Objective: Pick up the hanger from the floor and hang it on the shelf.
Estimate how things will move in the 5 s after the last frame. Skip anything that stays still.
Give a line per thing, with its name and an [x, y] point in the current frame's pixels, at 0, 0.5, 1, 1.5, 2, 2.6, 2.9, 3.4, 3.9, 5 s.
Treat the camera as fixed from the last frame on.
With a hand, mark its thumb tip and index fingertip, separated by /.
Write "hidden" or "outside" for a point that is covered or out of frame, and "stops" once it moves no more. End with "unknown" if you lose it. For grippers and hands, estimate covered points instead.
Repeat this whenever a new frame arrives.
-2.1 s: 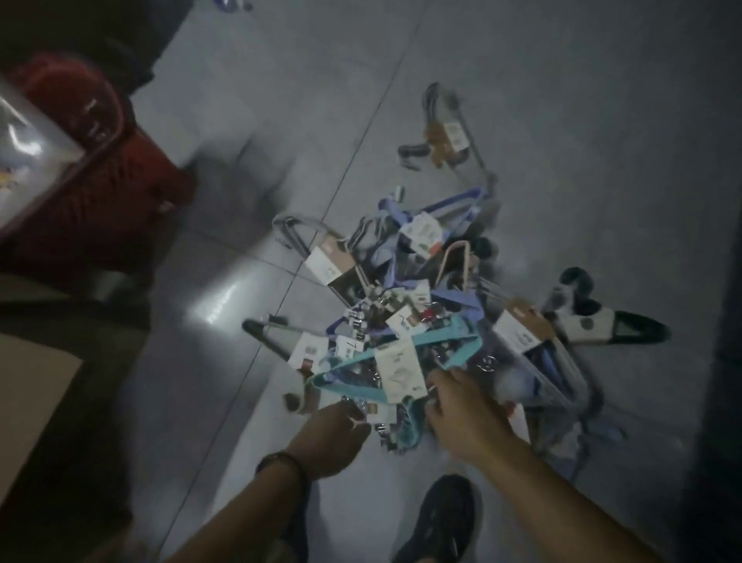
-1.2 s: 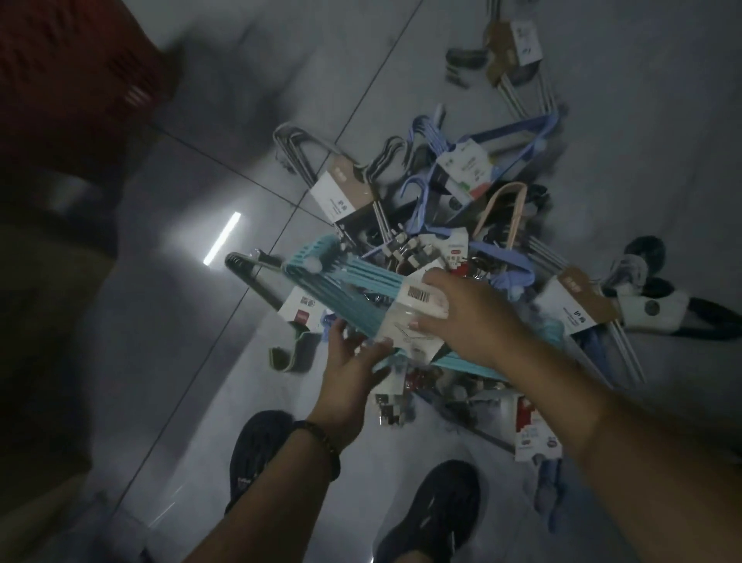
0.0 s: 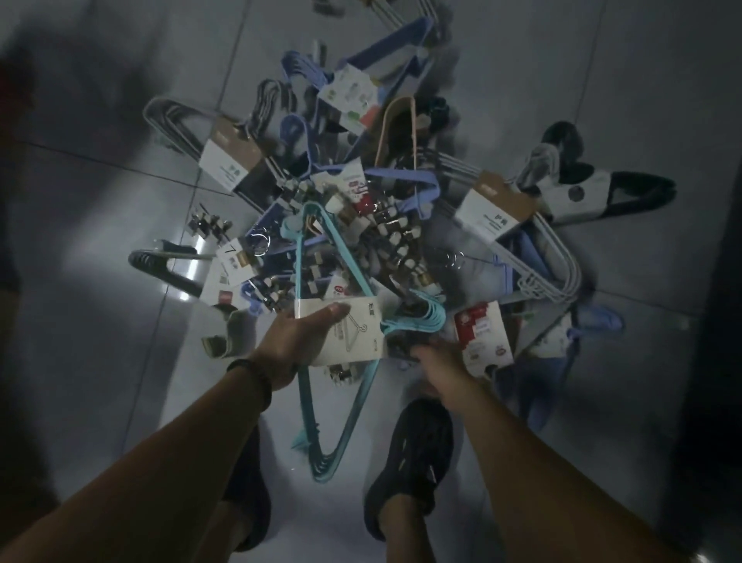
white hanger bundle with red label: [485, 337] [539, 365] hidden hidden hidden hidden hidden hidden hidden hidden
left hand: [342, 307]/[347, 310] [342, 340]/[343, 337] unknown
right hand: [410, 350]/[409, 347] [476, 406]/[497, 401] unknown

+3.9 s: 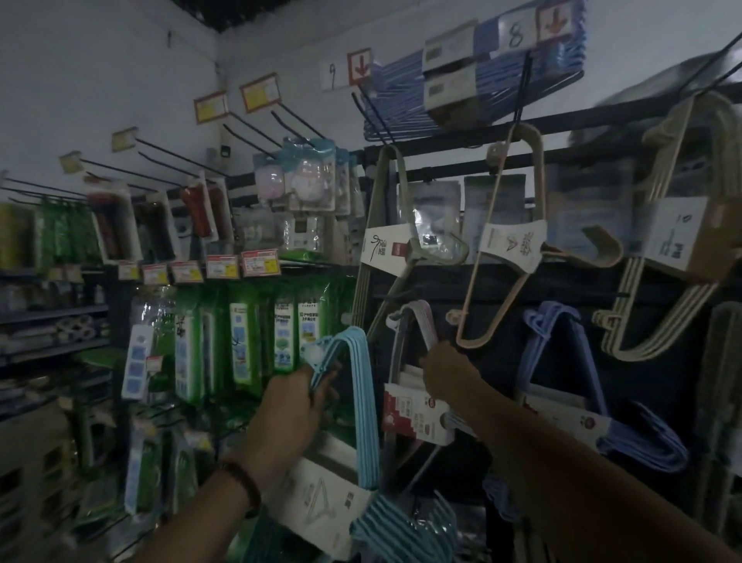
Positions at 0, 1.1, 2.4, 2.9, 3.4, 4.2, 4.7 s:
teal hanger bundle: [325, 493] [411, 424] hidden hidden hidden hidden hidden
white hanger bundle with red label: [417, 412] [403, 386] hidden hidden hidden hidden hidden
left hand: [328, 375]/[333, 389] [396, 407]/[389, 358] unknown
right hand: [430, 361]/[437, 360] [424, 370]/[436, 344] unknown

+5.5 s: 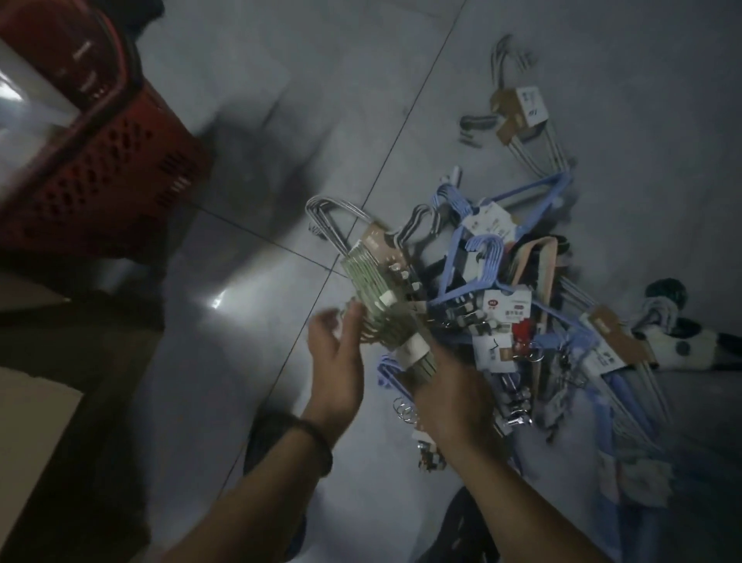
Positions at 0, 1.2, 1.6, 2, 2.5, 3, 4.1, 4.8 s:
green hanger bundle: [400, 331] [483, 295] [554, 164] hidden hidden hidden hidden hidden
grey hanger bundle with brown label: [377, 244] [360, 184] [450, 174] hidden hidden hidden hidden hidden
left hand: [354, 303]/[352, 301] [372, 190]/[359, 184] [463, 84]/[465, 150] unknown
right hand: [403, 376]/[422, 350] [498, 342]/[502, 318] [609, 221]/[594, 221] unknown

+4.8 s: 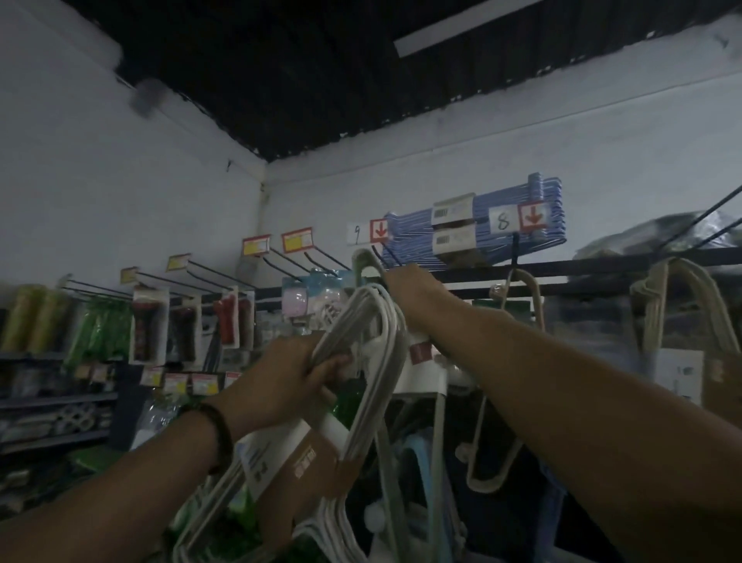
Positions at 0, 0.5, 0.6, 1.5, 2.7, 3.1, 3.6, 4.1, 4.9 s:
green hanger bundle: [415, 369] [390, 363] [391, 361] [409, 344] [391, 372] [396, 372] [403, 371] stops
grey hanger bundle with brown label: [296, 470] [313, 463] [315, 461] [331, 466] [310, 461] [425, 444] outside outside [727, 393]
left hand: [345, 358]/[352, 360] [360, 355]/[359, 366] [359, 353]/[360, 362] [369, 359]/[378, 364] [319, 350]/[317, 362] [411, 322]/[413, 341] [704, 313]/[709, 360] outside [724, 420]/[693, 344]
right hand: [386, 299]/[393, 300] [401, 286]/[401, 287] [399, 288]/[401, 289] [394, 291]/[402, 291] [379, 274]/[395, 301] [443, 307]/[471, 330] outside outside outside

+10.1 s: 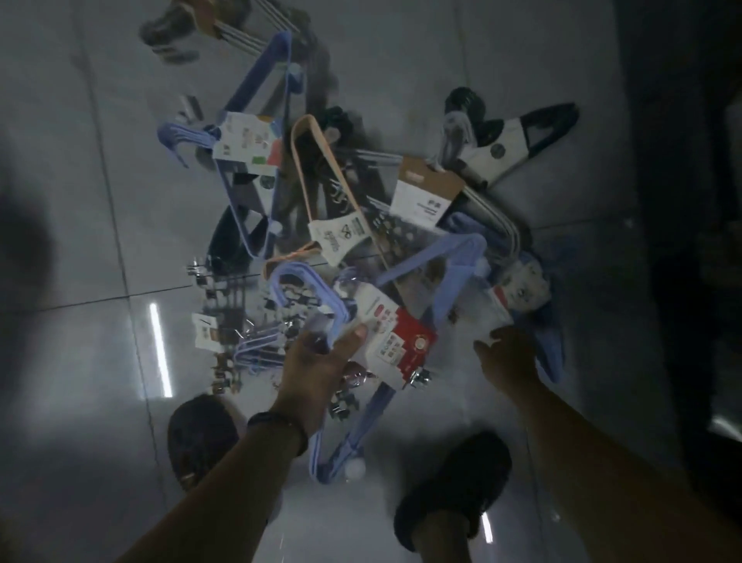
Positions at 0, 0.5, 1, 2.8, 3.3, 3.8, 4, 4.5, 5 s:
blue hanger bundle with red label: [391, 337] [481, 364] [510, 398] outside hidden hidden hidden hidden hidden
blue hanger bundle with red label: [519, 290] [519, 290] [524, 337] outside hidden hidden hidden hidden hidden
left hand: [362, 332]/[358, 341] [465, 359]/[455, 357] [523, 378]/[510, 358] outside unknown
right hand: [474, 345]/[491, 342] [491, 378]/[495, 356] [562, 373]/[567, 345] unknown

